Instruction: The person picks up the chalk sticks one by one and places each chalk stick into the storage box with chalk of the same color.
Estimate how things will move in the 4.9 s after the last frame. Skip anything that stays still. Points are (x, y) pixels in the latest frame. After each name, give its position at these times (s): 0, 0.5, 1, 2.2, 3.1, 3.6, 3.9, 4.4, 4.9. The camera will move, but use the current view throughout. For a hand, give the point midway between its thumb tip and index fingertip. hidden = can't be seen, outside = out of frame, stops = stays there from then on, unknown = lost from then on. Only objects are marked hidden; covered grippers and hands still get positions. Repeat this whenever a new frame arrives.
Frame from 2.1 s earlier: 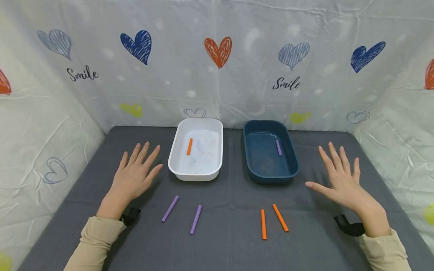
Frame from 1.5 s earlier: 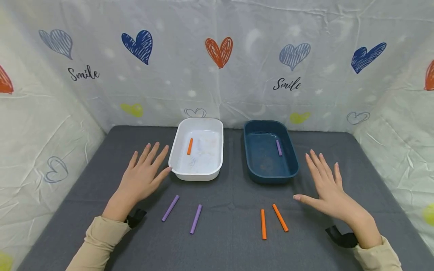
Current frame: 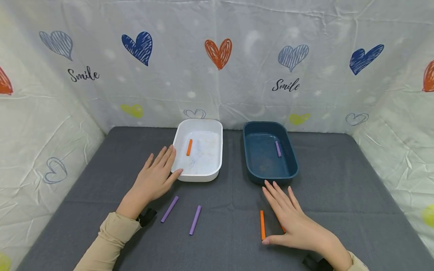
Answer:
orange chalk stick: (262, 225) (262, 225) (263, 226) (251, 219) (233, 210) (222, 201) (218, 194) (210, 180) (199, 165)
right hand: (249, 211) (243, 219) (245, 223) (234, 215) (218, 206) (207, 196) (203, 190) (196, 177) (186, 162)

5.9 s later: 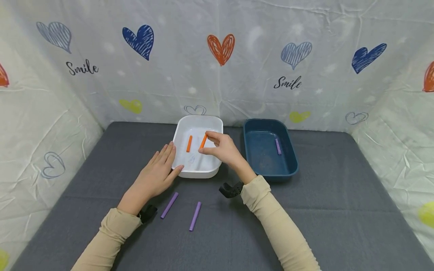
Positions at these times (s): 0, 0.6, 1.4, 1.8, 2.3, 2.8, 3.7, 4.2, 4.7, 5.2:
orange chalk stick: (203, 142) (204, 139) (205, 127) (204, 128) (202, 135) (202, 142) stops
right hand: (191, 140) (191, 138) (192, 126) (191, 127) (189, 134) (188, 142) (187, 144) (187, 144) (187, 143) (185, 140)

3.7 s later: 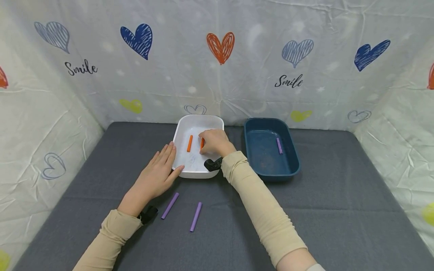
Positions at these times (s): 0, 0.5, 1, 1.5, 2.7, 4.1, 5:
right hand: (187, 144) (187, 143) (187, 143) (185, 140) (186, 131) (244, 158) (265, 190)

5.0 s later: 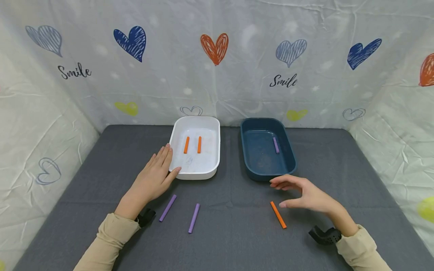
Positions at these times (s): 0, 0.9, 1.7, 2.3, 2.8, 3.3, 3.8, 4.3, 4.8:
orange chalk stick: (279, 215) (279, 215) (277, 214) (275, 215) (272, 212) (266, 205) (258, 194) (248, 180) (230, 168)
right hand: (261, 190) (262, 213) (260, 212) (259, 211) (256, 208) (251, 201) (243, 190) (233, 177) (217, 165)

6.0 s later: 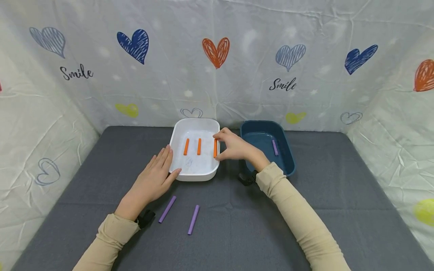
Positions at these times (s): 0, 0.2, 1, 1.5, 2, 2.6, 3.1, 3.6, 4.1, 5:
right hand: (202, 146) (201, 144) (199, 142) (200, 144) (200, 147) (200, 148) (196, 144) (194, 140) (201, 139) (234, 134)

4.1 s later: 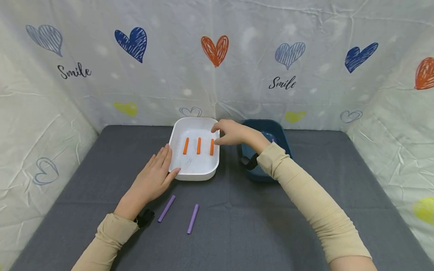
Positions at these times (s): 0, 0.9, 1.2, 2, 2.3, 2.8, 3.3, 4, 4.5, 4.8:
right hand: (200, 138) (233, 133) (252, 141) (273, 163) (273, 168) (271, 164) (267, 167) stops

